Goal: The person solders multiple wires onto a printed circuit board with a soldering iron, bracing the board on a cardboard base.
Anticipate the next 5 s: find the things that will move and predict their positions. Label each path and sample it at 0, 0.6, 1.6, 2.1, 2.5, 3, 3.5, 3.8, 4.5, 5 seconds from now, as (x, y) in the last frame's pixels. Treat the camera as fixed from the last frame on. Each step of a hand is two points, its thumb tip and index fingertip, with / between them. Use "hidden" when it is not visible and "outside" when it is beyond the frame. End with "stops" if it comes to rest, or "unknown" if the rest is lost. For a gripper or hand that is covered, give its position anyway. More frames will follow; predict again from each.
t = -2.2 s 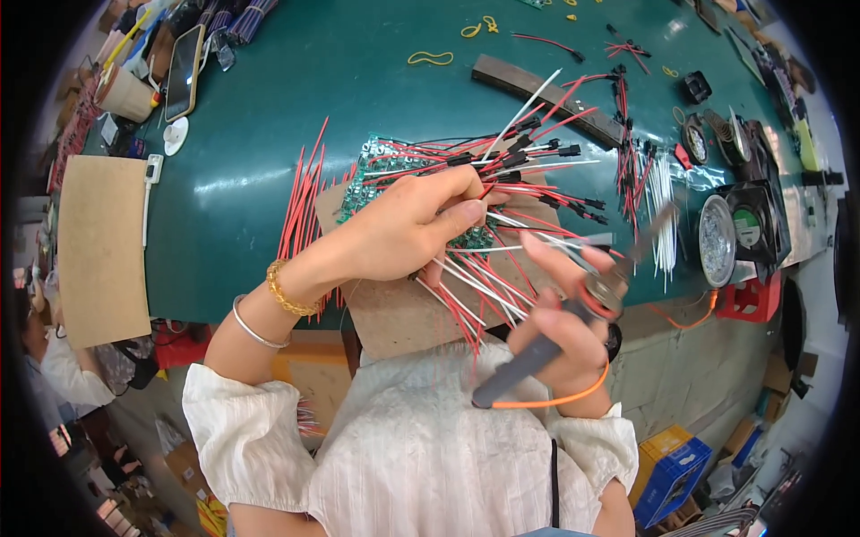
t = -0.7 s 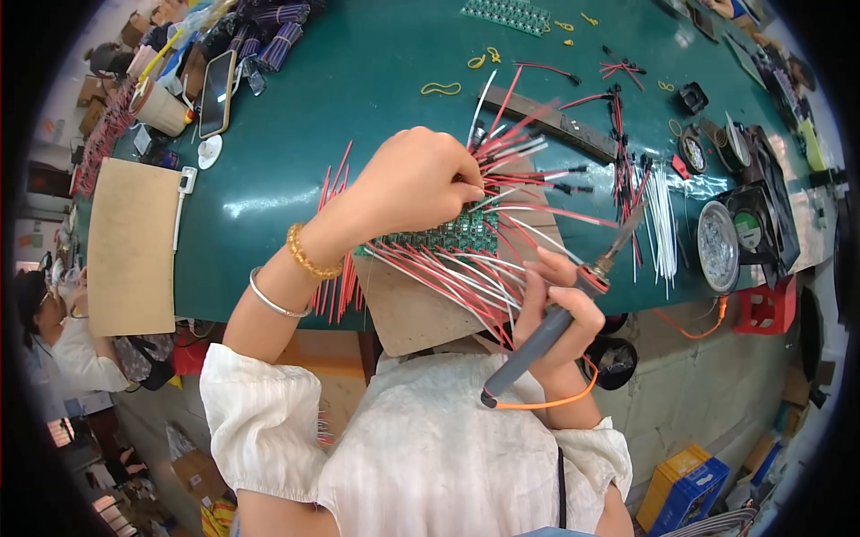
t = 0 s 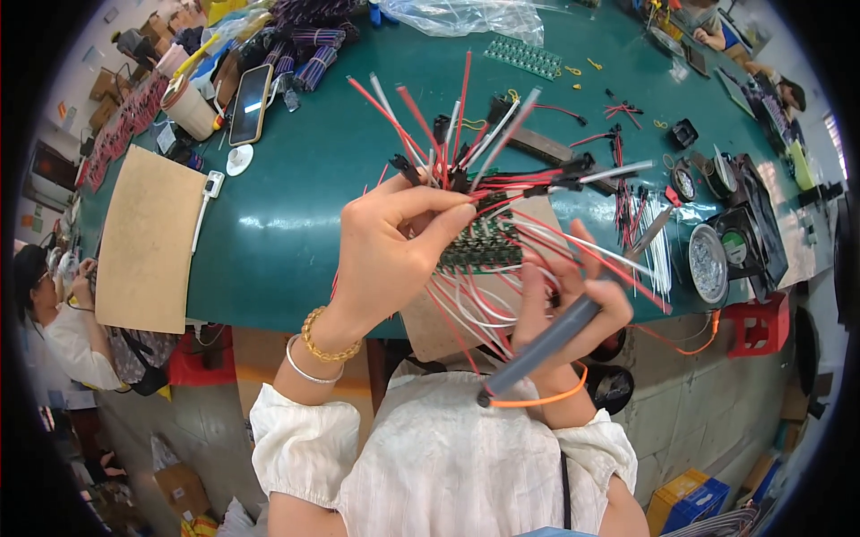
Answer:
green circuit board with red and white wires: (473, 242) (520, 242) (516, 231) (517, 233) (507, 243) (508, 241) (541, 218) stops
soldering iron with gray handle: (589, 303) (651, 274) (648, 265) (644, 264) (629, 260) (620, 253) (663, 267) (659, 263) stops
left hand: (455, 214)/(455, 202) (494, 265)/(490, 254) (477, 216)/(461, 220) (472, 240)/(475, 235) (466, 228)/(471, 214) (467, 232)/(478, 215) (494, 211)/(496, 209) (490, 204)/(495, 200) (493, 199)/(499, 193) (495, 198)/(499, 194)
right hand: (525, 264)/(586, 276) (586, 245)/(645, 240) (576, 243)/(635, 244) (570, 241)/(630, 241) (559, 243)/(614, 237) (547, 237)/(601, 226) (587, 233)/(651, 231) (583, 232)/(645, 227) (581, 229)/(645, 222) unknown

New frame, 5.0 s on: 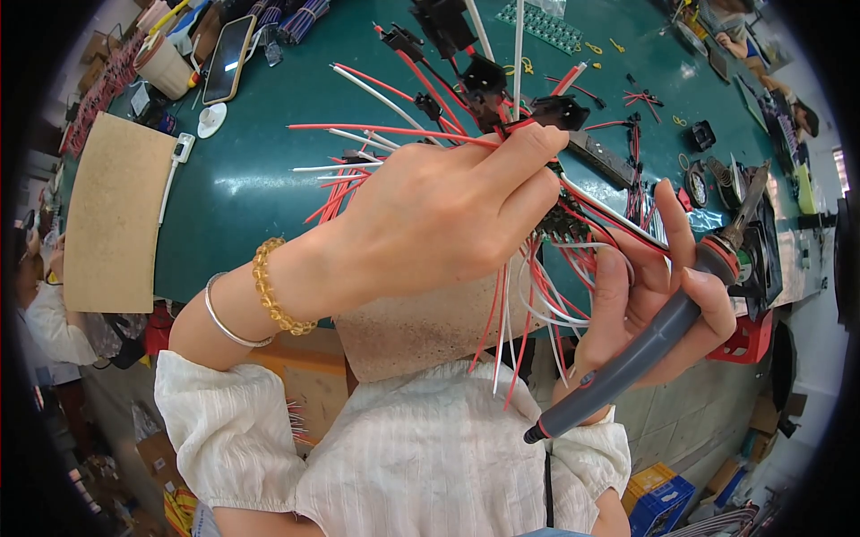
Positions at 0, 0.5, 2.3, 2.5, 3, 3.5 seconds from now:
green circuit board with red and white wires: (554, 215) (557, 215) (561, 210) (562, 211) (561, 211) (512, 202)
soldering iron with gray handle: (691, 299) (690, 303) (694, 283) (694, 284) (691, 290) (732, 303)
left hand: (504, 187)/(512, 185) (506, 189)/(512, 184) (513, 178)/(520, 178) (514, 178)/(522, 179) (513, 180)/(523, 184) (493, 195)/(484, 192)

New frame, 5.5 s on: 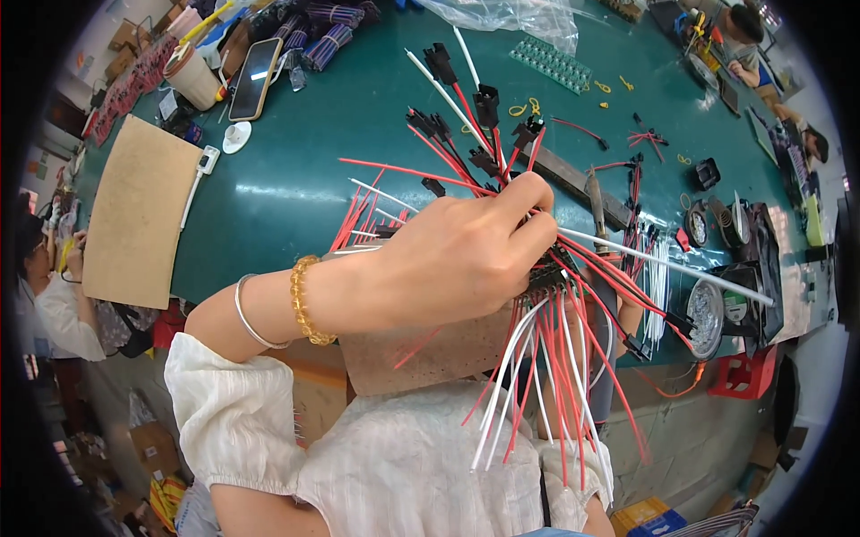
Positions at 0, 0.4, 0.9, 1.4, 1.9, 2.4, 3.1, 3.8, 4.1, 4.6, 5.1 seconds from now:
green circuit board with red and white wires: (544, 266) (547, 267) (546, 268) (550, 270) (507, 266) (498, 273) (499, 273) (496, 270) (507, 263) (550, 261) (560, 260)
soldering iron with gray handle: (605, 289) (604, 276) (605, 286) (608, 291) (640, 313) (613, 327) (608, 324) (608, 322) (597, 308) (608, 276) (621, 261)
left hand: (510, 256)/(514, 243) (510, 254)/(517, 243) (510, 252)/(520, 243) (515, 258)/(524, 250) (494, 275)/(485, 263) (481, 289)/(470, 275) (478, 284)/(466, 275) (478, 278)/(460, 272) (490, 273)/(475, 259) (524, 263)/(527, 249) (524, 259)/(524, 257)
right hand: (568, 282)/(613, 266) (561, 283)/(605, 264) (563, 288)/(605, 267) (564, 298)/(608, 270) (655, 308)/(642, 297) (618, 305)/(617, 319) (615, 300)/(613, 314) (613, 300)/(611, 316) (561, 320)/(597, 293) (548, 297)/(599, 267) (548, 299)/(598, 268)

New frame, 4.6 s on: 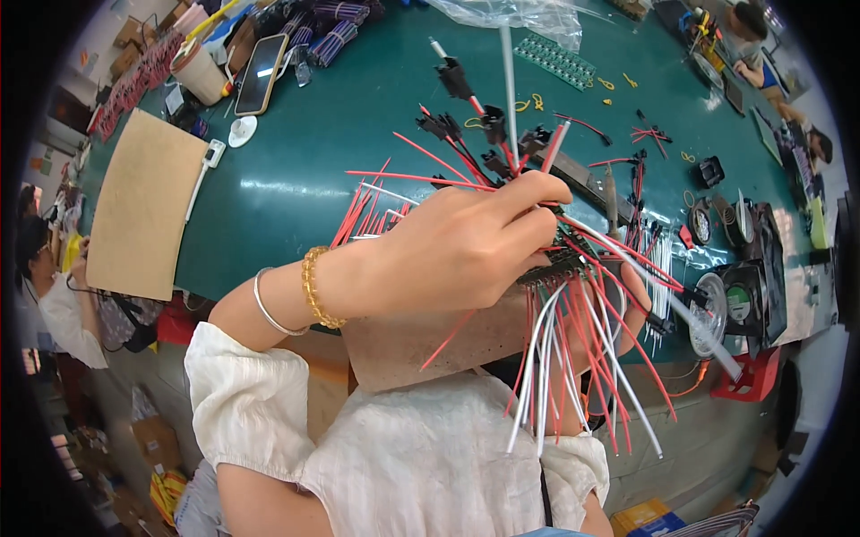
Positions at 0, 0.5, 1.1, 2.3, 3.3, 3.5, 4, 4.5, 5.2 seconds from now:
green circuit board with red and white wires: (554, 252) (564, 252) (563, 255) (531, 273) (573, 256) (535, 262) (520, 249) stops
soldering iron with gray handle: (611, 268) (624, 254) (618, 267) (636, 310) (657, 312) (643, 316) (623, 309) (619, 301) (618, 301)
left hand: (528, 253)/(530, 238) (528, 250)/(527, 247) (525, 243)/(529, 240) (508, 276)/(503, 270) (544, 260)/(546, 253) (514, 271)/(509, 261) (500, 274)/(488, 266) (501, 276)/(485, 268) (494, 273)/(476, 268)
right hand: (552, 289)/(603, 260) (552, 292)/(601, 261) (558, 302)/(612, 271) (645, 312)/(640, 298) (673, 310)/(662, 310) (656, 302)/(651, 306) (631, 292)/(624, 299) (629, 285)/(621, 293) (628, 290)/(619, 293)

